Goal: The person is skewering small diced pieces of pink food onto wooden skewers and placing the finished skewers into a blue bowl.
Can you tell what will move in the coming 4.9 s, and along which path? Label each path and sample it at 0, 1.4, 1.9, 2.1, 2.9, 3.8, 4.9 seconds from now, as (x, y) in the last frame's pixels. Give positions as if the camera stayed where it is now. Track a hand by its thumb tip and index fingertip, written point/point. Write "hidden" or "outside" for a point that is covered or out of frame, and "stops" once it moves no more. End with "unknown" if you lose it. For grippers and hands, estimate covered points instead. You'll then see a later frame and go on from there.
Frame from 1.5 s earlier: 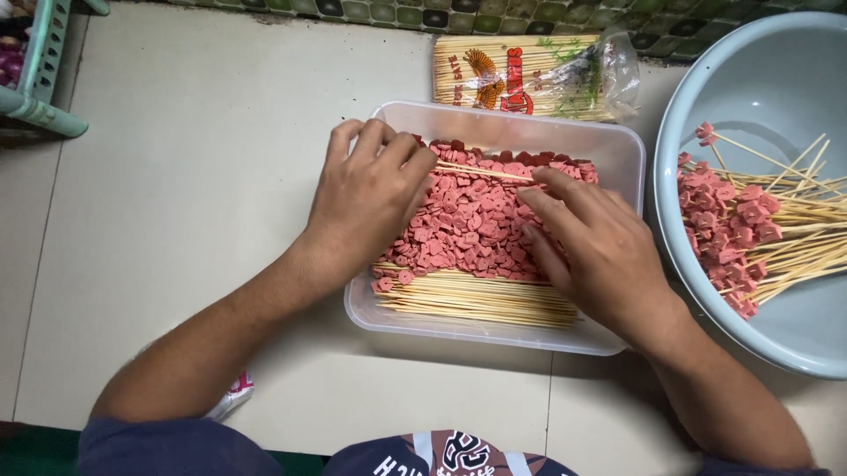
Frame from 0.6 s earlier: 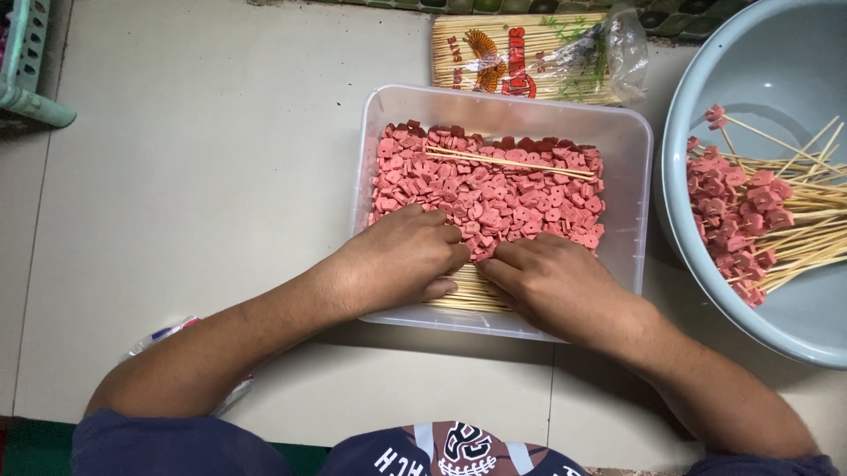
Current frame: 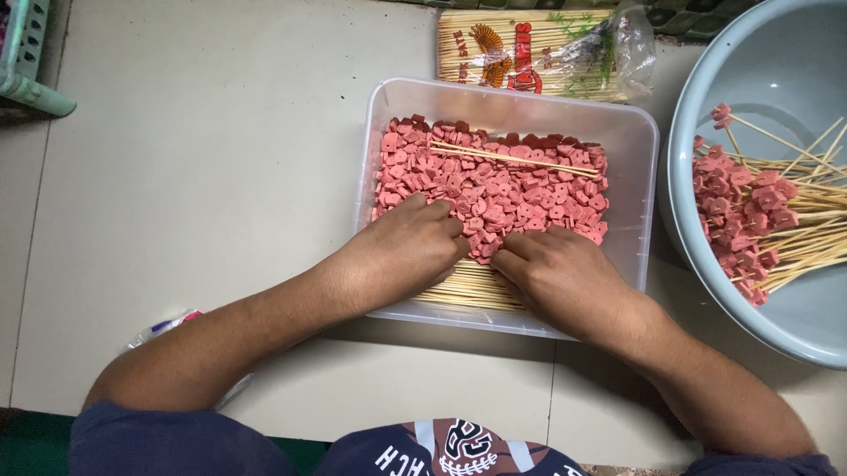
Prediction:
left hand: (451, 264)/(455, 249) (473, 237)/(475, 213) (461, 229)/(461, 225) (459, 228)/(459, 226) (463, 233)/(470, 226) (478, 218)/(472, 212) (479, 224)/(474, 216)
right hand: (509, 272)/(508, 270) (534, 230)/(523, 217) (540, 232)/(532, 226) (538, 233)/(532, 229) (540, 230)/(529, 224) (539, 233)/(530, 218) (537, 232)/(525, 218)

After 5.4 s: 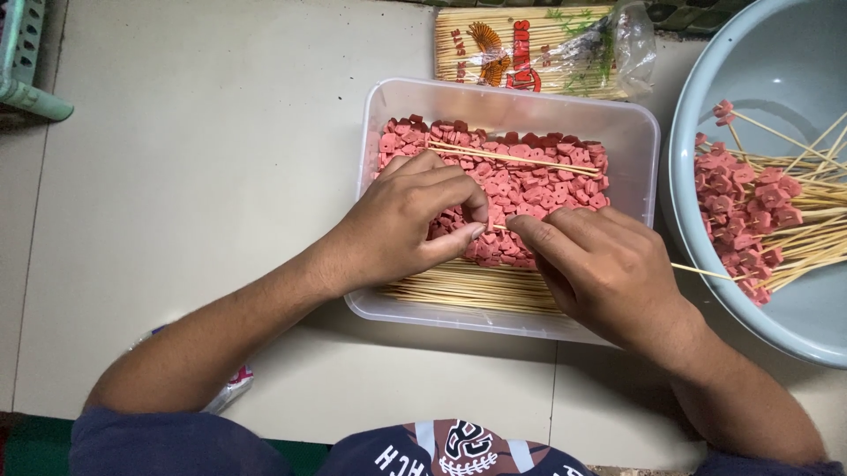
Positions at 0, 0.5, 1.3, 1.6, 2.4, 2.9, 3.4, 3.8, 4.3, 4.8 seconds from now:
wooden skewer: (609, 253) (546, 186) (520, 176) stops
small pink food piece: (488, 226) (426, 165) (425, 165) (424, 165) (427, 175) stops
left hand: (480, 229)/(476, 222) (418, 167)/(415, 158) (412, 158)/(413, 153) (412, 156)/(415, 149) (416, 156)/(422, 148) (473, 241)/(472, 225) (454, 286)/(451, 266) (446, 289)/(440, 273) stops
right hand: (531, 235)/(516, 224) (572, 187)/(563, 181) (552, 203)/(528, 180) (550, 207)/(522, 179) (544, 207)/(525, 178) (532, 220)/(523, 207) (515, 270)/(521, 273) (502, 276)/(510, 276) (496, 283)/(509, 280) (497, 281)/(505, 278)

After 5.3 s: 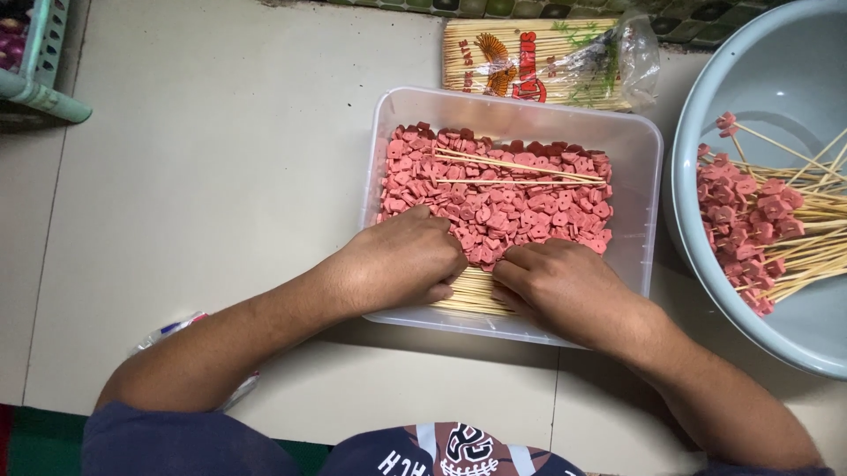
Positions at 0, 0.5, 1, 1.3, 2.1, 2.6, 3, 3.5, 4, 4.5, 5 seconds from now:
wooden skewer: hidden hidden (544, 272) (577, 242) (612, 256) (610, 257) (603, 260) (593, 254) (589, 259) stops
small pink food piece: hidden hidden hidden hidden hidden hidden hidden (482, 209) (485, 216) (488, 220) (486, 226)
left hand: (445, 288)/(438, 280) (444, 287)/(440, 276) (468, 265)/(468, 248) (480, 225)/(472, 208) (477, 219)/(472, 211) (441, 211)/(450, 206) (442, 211)/(450, 212) (474, 208)/(469, 206) (478, 214)/(471, 214) (476, 223)/(477, 218) (473, 228)/(475, 223)
right hand: (503, 285)/(509, 283) (500, 288)/(507, 284) (499, 270)/(496, 263) (545, 241)/(531, 228) (544, 247)/(525, 226) (545, 248)/(517, 227) (544, 247)/(514, 229) (538, 244)/(517, 217) (530, 247)/(512, 221) (528, 250)/(507, 223) (529, 250)/(502, 225)

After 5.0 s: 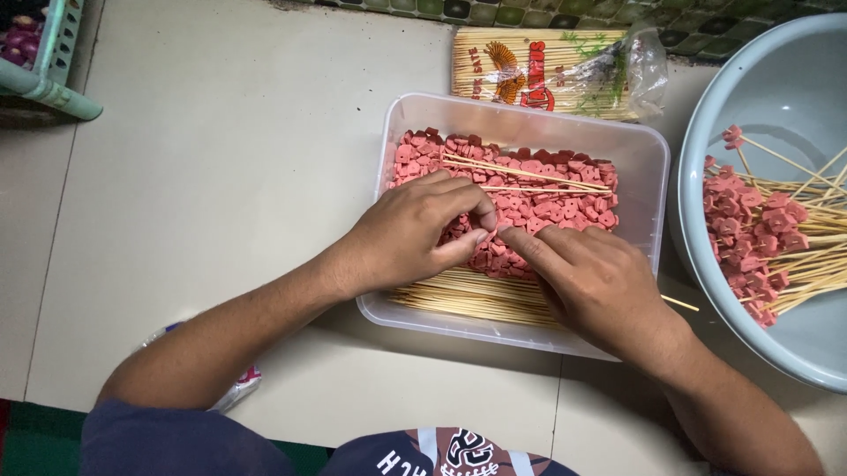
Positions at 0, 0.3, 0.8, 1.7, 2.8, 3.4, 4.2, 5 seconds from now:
wooden skewer: (593, 270) (592, 271) (590, 272) (564, 212) (539, 198) (534, 183) (525, 174) (525, 174)
small pink food piece: (492, 233) (491, 236) (489, 237) (462, 189) (451, 179) hidden hidden hidden
left hand: (479, 234)/(482, 229) (480, 237)/(483, 230) (477, 238)/(482, 231) (449, 192)/(454, 186) (437, 185)/(455, 164) (424, 176)/(441, 162) (422, 179)/(438, 164) (459, 296)/(459, 271)
right hand: (534, 257)/(507, 232) (532, 259)/(506, 235) (532, 259)/(505, 235) (562, 223)/(544, 200) (557, 217)/(544, 197) (546, 232)/(523, 192) (542, 235)/(526, 209) (527, 280)/(515, 270)

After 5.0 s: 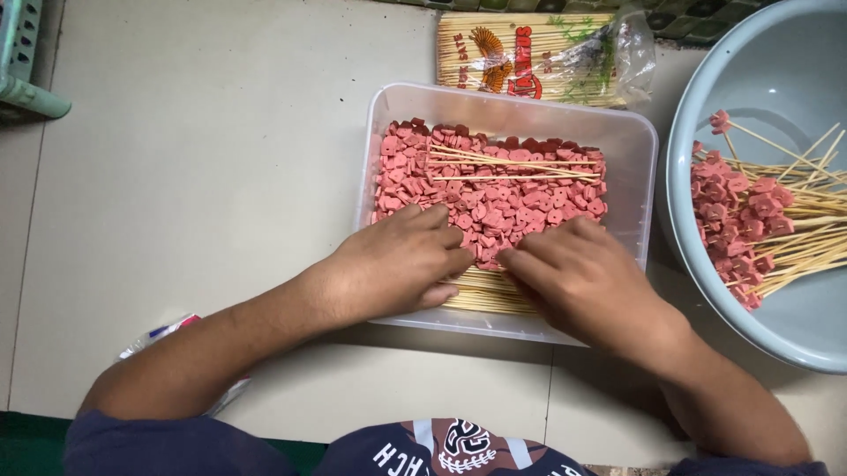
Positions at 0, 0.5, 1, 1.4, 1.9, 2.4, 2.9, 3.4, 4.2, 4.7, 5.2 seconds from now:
wooden skewer: hidden hidden hidden hidden (549, 230) (560, 195) (562, 201) (568, 192) (569, 210) (567, 231) (575, 218)
left hand: (452, 288)/(450, 263) (436, 286)/(442, 259) (436, 282)/(440, 262) (443, 278)/(445, 260) (466, 231)/(465, 215) (456, 193)/(462, 177) (456, 191)/(465, 175) (452, 184)/(476, 150) (467, 201)/(478, 185) (452, 223)/(470, 208) (410, 231)/(428, 214)
right hand: (519, 271)/(507, 261) (497, 287)/(503, 279) (495, 285)/(503, 278) (492, 286)/(502, 277) (525, 233)/(513, 223) (539, 209)/(516, 179) (531, 213)/(508, 190) (550, 202)/(520, 168) (535, 217)/(510, 196) (524, 229)/(507, 221) (535, 215)/(530, 207)

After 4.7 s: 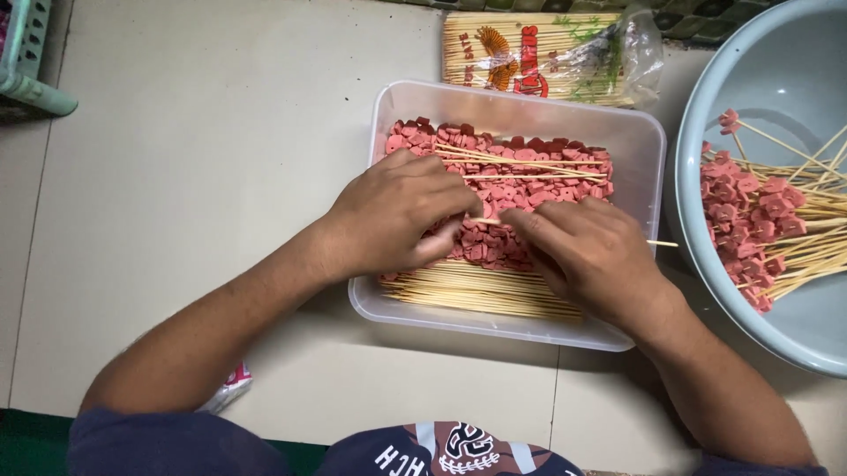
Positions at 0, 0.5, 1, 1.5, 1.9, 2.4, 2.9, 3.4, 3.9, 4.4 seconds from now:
wooden skewer: (573, 231) (580, 218) (582, 219) (584, 216) (584, 217) (588, 216) (590, 217) (590, 220) (548, 182) (528, 177)
small pink food piece: hidden hidden hidden hidden (480, 185) (479, 178) (482, 183) (482, 191) (443, 166) (439, 171)
left hand: (456, 224)/(474, 208) (413, 231)/(431, 214) (429, 243)/(439, 227) (435, 239)/(446, 224) (473, 190)/(480, 174) (474, 181)/(481, 166) (476, 184)/(486, 173) (472, 189)/(485, 176) (430, 163)/(458, 134) (429, 170)/(456, 128)
right hand: (528, 230)/(512, 221) (540, 215)/(535, 207) (538, 213)/(536, 206) (539, 211)/(536, 204) (553, 213)/(545, 204) (552, 206)/(543, 194) (548, 210)/(540, 196) (546, 220)/(535, 199) (579, 183)/(563, 171) (590, 198)/(556, 174)

